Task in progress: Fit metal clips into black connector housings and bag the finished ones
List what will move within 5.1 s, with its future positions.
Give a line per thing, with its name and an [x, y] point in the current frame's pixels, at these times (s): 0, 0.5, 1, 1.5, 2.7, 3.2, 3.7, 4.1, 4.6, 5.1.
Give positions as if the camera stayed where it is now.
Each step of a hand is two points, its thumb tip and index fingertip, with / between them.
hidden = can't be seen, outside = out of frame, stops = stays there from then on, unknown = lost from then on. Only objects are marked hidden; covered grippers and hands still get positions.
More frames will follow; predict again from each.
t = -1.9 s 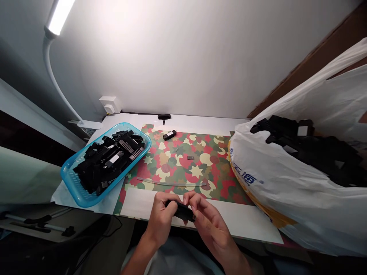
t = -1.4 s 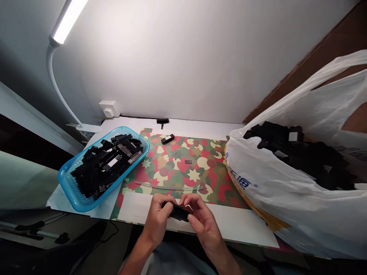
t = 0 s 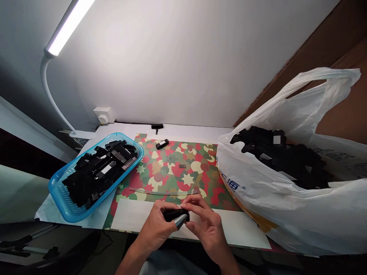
black connector housing with white label: [106, 170] [106, 170] [106, 170] [106, 170] [106, 170] [102, 175] [94, 178] [178, 200] [183, 215] [182, 217]
left hand: [185, 219]/[180, 211] [183, 228]/[179, 218] [184, 231]/[179, 218] [177, 232]/[176, 226] [127, 188]/[127, 182] [98, 181]/[100, 170] [98, 183]/[94, 174] [180, 210]/[170, 202] [177, 200]/[186, 211] [178, 203]/[187, 208]

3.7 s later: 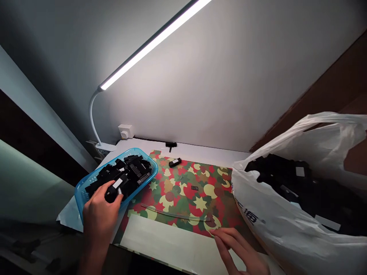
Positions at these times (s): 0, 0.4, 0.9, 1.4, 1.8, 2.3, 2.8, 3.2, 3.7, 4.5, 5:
black connector housing with white label: [116, 186] [193, 222] [197, 240] [197, 242] [196, 242] [197, 243] [189, 233] [193, 237] [192, 236] [192, 235] [197, 232]
left hand: [121, 191]/[117, 182] [195, 232]/[185, 221] [192, 221]/[200, 236] [193, 224]/[201, 233] [193, 224]/[203, 238] [195, 222]/[203, 238] [190, 215]/[197, 233] [189, 215]/[194, 231] [187, 214]/[194, 226] [187, 212]/[193, 222] [195, 210]/[200, 231]

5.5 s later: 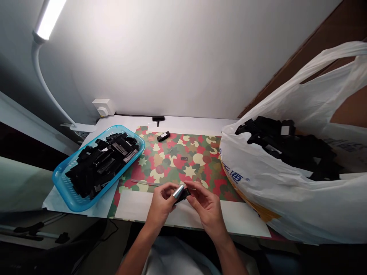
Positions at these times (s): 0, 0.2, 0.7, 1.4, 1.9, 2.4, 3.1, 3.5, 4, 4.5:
black connector housing with white label: [182, 195] [177, 193] [170, 201] [164, 201] [165, 199] [161, 196] [169, 202] [174, 200] [176, 203] [158, 196]
small metal clip: hidden hidden hidden hidden hidden [172, 212] [196, 201] [189, 203] [179, 205] [170, 208]
left hand: [185, 187]/[182, 193] [172, 180]/[175, 185] [165, 183]/[168, 190] [160, 178]/[162, 187] [160, 178]/[164, 191] [156, 172]/[160, 185] [167, 179]/[170, 190] [174, 182]/[177, 194] [178, 187]/[178, 205] [154, 183]/[158, 190]
right hand: [187, 195]/[184, 183] [180, 202]/[182, 191] [169, 212]/[159, 204] [164, 216]/[161, 215] [166, 217]/[158, 225] [179, 211]/[173, 213] [194, 199]/[202, 207] [180, 200]/[178, 195] [182, 198]/[174, 195] [169, 206]/[170, 213]

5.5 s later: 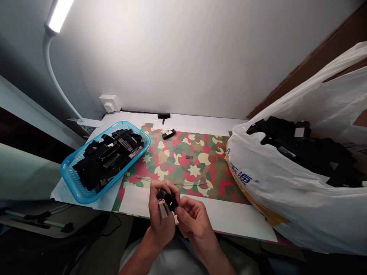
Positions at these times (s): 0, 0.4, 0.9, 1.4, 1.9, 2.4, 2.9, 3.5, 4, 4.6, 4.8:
black connector housing with white label: [167, 200] [169, 202] [171, 202] [171, 201] [172, 199] [182, 195] [178, 203] [177, 204] [180, 209] [182, 216] [180, 215]
left hand: [159, 198]/[170, 197] [164, 207]/[173, 200] [166, 203]/[176, 199] [167, 205]/[175, 201] [167, 192]/[175, 197] [176, 189]/[175, 189] [188, 198]/[187, 202] [182, 212]/[173, 203] [181, 224]/[179, 209] [182, 232]/[181, 213] [178, 232]/[176, 212]
right hand: [177, 206]/[178, 214] [176, 208]/[179, 219] [178, 213]/[182, 224] [175, 213]/[179, 223] [174, 206]/[172, 210] [185, 196]/[182, 188] [186, 202]/[178, 192] [185, 206]/[177, 194] [190, 207]/[194, 212] [192, 217]/[201, 224] [187, 215]/[200, 227]

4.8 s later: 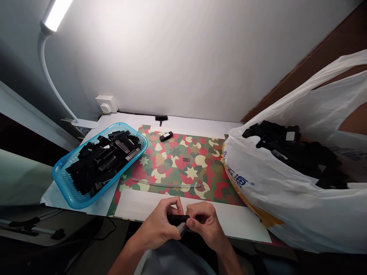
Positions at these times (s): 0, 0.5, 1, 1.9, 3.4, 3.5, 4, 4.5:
black connector housing with white label: [178, 219] [175, 212] [172, 200] [162, 193] [182, 205] [181, 203] [174, 202] [172, 203]
left hand: [176, 237]/[175, 216] [176, 226]/[172, 211] [179, 205]/[177, 198] [163, 189]/[163, 185] [181, 216]/[184, 194] [182, 211]/[183, 194] [183, 202]/[178, 201] [182, 207]/[174, 204]
right hand: [186, 219]/[198, 231] [183, 215]/[189, 222] [196, 201]/[202, 195] [192, 193]/[195, 192] [188, 198]/[182, 193] [187, 198]/[181, 193] [183, 201]/[181, 195] [182, 203]/[180, 197]

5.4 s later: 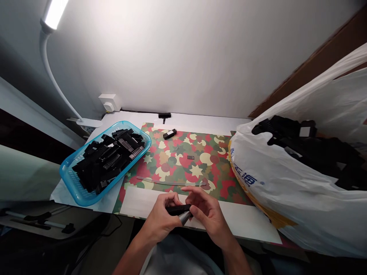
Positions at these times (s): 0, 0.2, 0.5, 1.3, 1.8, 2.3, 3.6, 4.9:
black connector housing with white label: [179, 209] [178, 211] [175, 208] [171, 205] [219, 193] hidden hidden hidden
black connector housing: hidden hidden hidden hidden hidden hidden [117, 167] [177, 153]
left hand: [184, 220]/[174, 209] [184, 223]/[175, 211] [179, 221]/[171, 209] [180, 210]/[170, 205] [166, 186]/[162, 203] [161, 188]/[160, 205] [117, 198]/[128, 191] [177, 147]/[183, 144]
right hand: [190, 205]/[181, 191] [190, 208]/[183, 197] [186, 206]/[180, 200] [181, 201]/[172, 194] [230, 202]/[231, 191] [257, 182]/[256, 176] [112, 167]/[110, 163] [184, 147]/[186, 139]

